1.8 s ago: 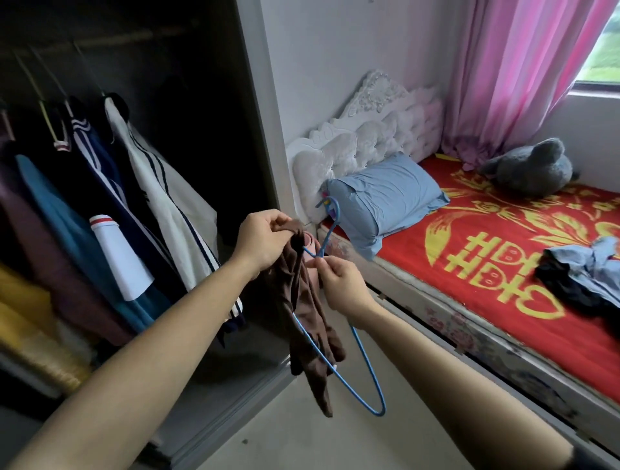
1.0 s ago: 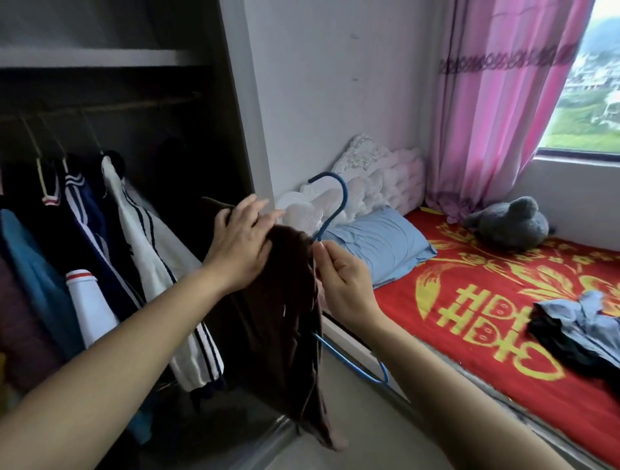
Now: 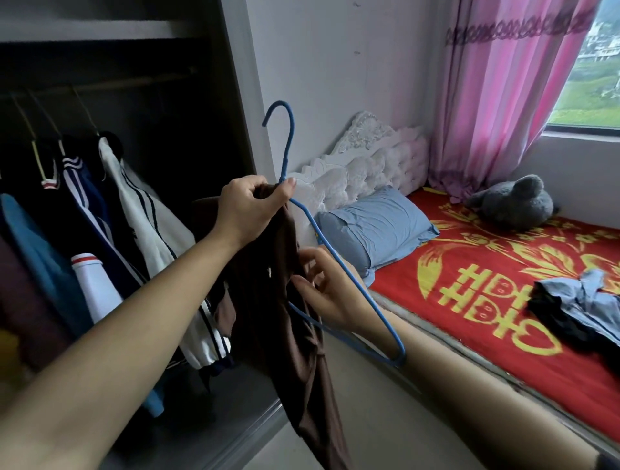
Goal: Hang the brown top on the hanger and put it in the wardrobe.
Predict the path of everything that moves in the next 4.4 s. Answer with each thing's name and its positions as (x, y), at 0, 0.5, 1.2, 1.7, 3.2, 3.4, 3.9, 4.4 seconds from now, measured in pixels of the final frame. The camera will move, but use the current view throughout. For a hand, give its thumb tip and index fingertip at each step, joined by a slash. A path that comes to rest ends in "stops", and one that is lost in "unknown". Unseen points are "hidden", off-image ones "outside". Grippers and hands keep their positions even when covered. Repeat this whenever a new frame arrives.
brown long-sleeved top: (276, 305) (264, 299) (260, 308) (275, 314) (287, 325) (311, 328) (326, 332) (316, 317)
blue wire hanger: (289, 202) (247, 179) (257, 193) (269, 198) (307, 238) (302, 239) (319, 236) (303, 214)
left hand: (293, 179)/(267, 209) (247, 160)/(234, 201) (253, 179)/(245, 220) (267, 185)/(250, 220) (313, 229)/(284, 241) (308, 240)/(296, 241) (302, 225)/(308, 228) (273, 208)/(285, 222)
right hand: (296, 274)/(293, 253) (302, 280)/(292, 288) (285, 319)/(293, 305) (294, 300)/(283, 294) (359, 280)/(356, 272) (375, 279)/(368, 269) (355, 243)/(358, 238) (342, 223)/(348, 220)

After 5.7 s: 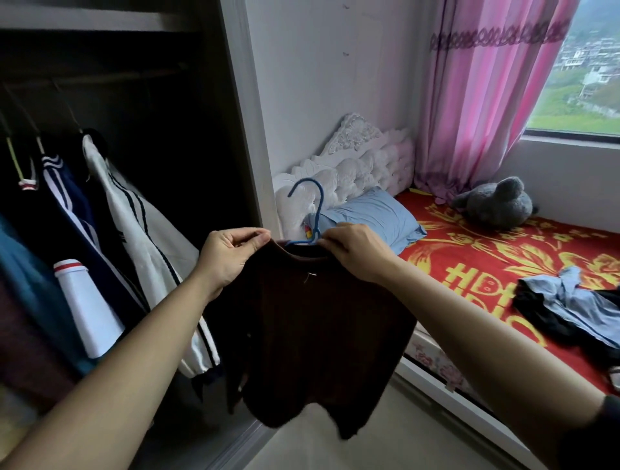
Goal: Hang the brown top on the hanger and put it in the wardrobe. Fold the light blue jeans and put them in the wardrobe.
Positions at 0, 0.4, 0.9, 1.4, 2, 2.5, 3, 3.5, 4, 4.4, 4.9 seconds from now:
brown long-sleeved top: (315, 329) (316, 316) (206, 307) (224, 267) (179, 152) (117, 151) (101, 175) (101, 175) hidden hidden hidden
blue wire hanger: (314, 239) (292, 206) (268, 186) (246, 179) (165, 117) (122, 107) (129, 126) (129, 126) hidden hidden hidden
left hand: (266, 235)/(268, 232) (255, 228)/(244, 204) (226, 202)/(232, 198) (225, 197)/(231, 193) (122, 134)/(105, 105) (79, 127)/(50, 75) (83, 116)/(52, 76) (166, 210)/(151, 188) (402, 296)/(392, 260) (529, 347)/(527, 312) (603, 283)/(601, 261)
right hand: (321, 239)/(327, 247) (297, 203)/(298, 208) (272, 185)/(271, 183) (245, 177)/(247, 189) (168, 129)/(162, 131) (130, 121)/(118, 115) (138, 140)/(145, 123) (219, 219)/(225, 200) (450, 333)/(482, 306) (600, 394)/outside outside

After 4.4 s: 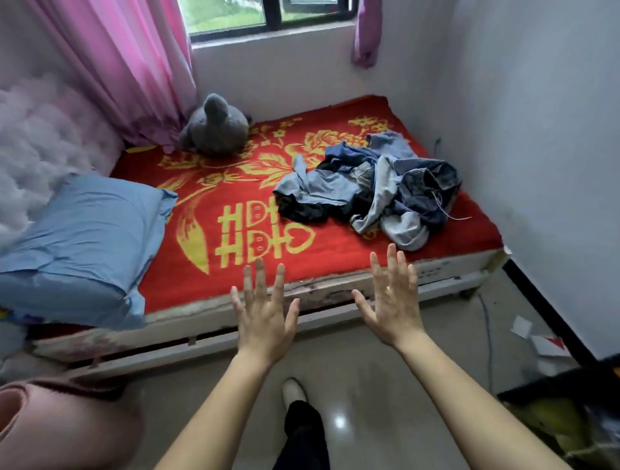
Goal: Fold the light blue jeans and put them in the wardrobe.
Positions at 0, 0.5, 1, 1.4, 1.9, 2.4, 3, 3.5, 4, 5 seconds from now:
light blue ripped jeans: (318, 186) (318, 186) (318, 186) (318, 186) (317, 183) (304, 188) (281, 205) (273, 204) (274, 205) (257, 143)
left hand: (298, 301)/(278, 266) (312, 179)/(302, 159) (319, 200)/(309, 190) (316, 208)/(313, 199) (305, 212)/(303, 206) (284, 192)/(284, 186) (265, 215)/(260, 209) (294, 191)/(299, 199) (298, 204)/(292, 206) (197, 117)/(199, 127)
right hand: (357, 294)/(378, 254) (354, 185)/(368, 160) (350, 205)/(354, 192) (339, 205)/(340, 198) (330, 189)/(334, 192) (302, 201)/(302, 205) (315, 192)/(330, 189) (324, 223)/(314, 219) (315, 226)/(313, 228) (285, 105)/(286, 104)

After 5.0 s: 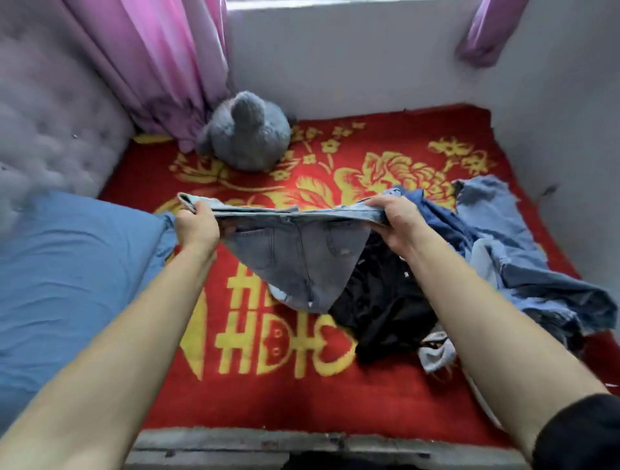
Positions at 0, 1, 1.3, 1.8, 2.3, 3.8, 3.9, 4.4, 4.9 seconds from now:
light blue ripped jeans: (298, 250) (267, 259) (269, 276) (267, 275) (209, 70) (293, 365) (294, 362) (288, 335) (281, 328)
left hand: (198, 203)/(203, 213) (192, 239)/(183, 220) (185, 255)/(191, 249) (204, 273)/(217, 269) outside (265, 447)/(261, 433) (270, 439)/(267, 416) (284, 394)/(282, 377) (228, 348)/(231, 357)
right hand: (363, 205)/(366, 199) (354, 217)/(361, 182) (350, 224)/(367, 219) (343, 242)/(341, 244) outside (364, 413)/(364, 402) (365, 411)/(359, 397) (351, 358)/(356, 352) (353, 341)/(365, 344)

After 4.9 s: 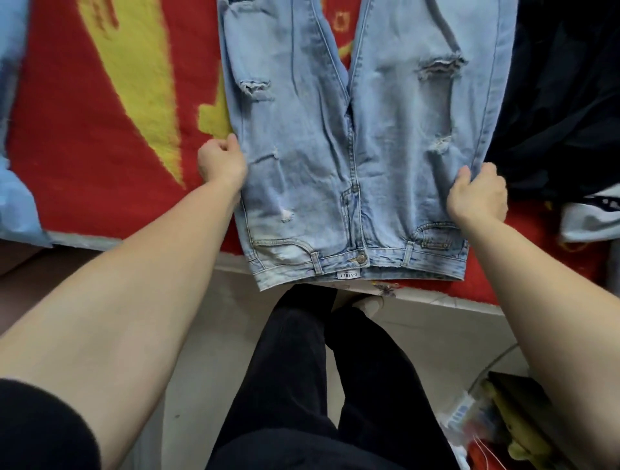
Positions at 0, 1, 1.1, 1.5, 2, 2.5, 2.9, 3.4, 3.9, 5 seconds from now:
light blue ripped jeans: (354, 121) (344, 115) (343, 119) (350, 138) (346, 125) (278, 138) (277, 141) (311, 150) (327, 152) (319, 75)
left hand: (223, 135)/(232, 152) (384, 216)/(378, 212) (432, 246)/(420, 238) (455, 255)/(438, 249) (358, 242)/(371, 255) (257, 275)/(252, 274) (263, 258)/(264, 266) (301, 274)/(292, 271) (283, 252)/(280, 260) (266, 45)/outside
right hand: (467, 167)/(480, 175) (484, 139)/(499, 140) (480, 142)/(492, 145) (487, 147)/(495, 156) (423, 85)/(429, 106) (232, 197)/(231, 192) (337, 224)/(350, 234) (369, 236)/(378, 241) (380, 236)/(395, 241) (351, 31)/outside

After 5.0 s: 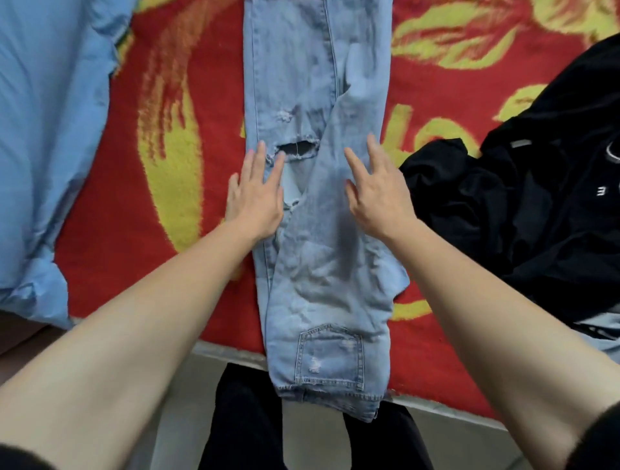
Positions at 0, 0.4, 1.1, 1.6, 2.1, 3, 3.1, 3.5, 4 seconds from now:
light blue ripped jeans: (322, 208) (329, 188) (328, 184) (328, 181) (334, 174) (317, 184) (314, 182) (307, 201) (302, 222)
left hand: (279, 185)/(277, 151) (292, 153)/(286, 122) unknown
right hand: (349, 180)/(353, 146) (372, 87)/(377, 97) unknown

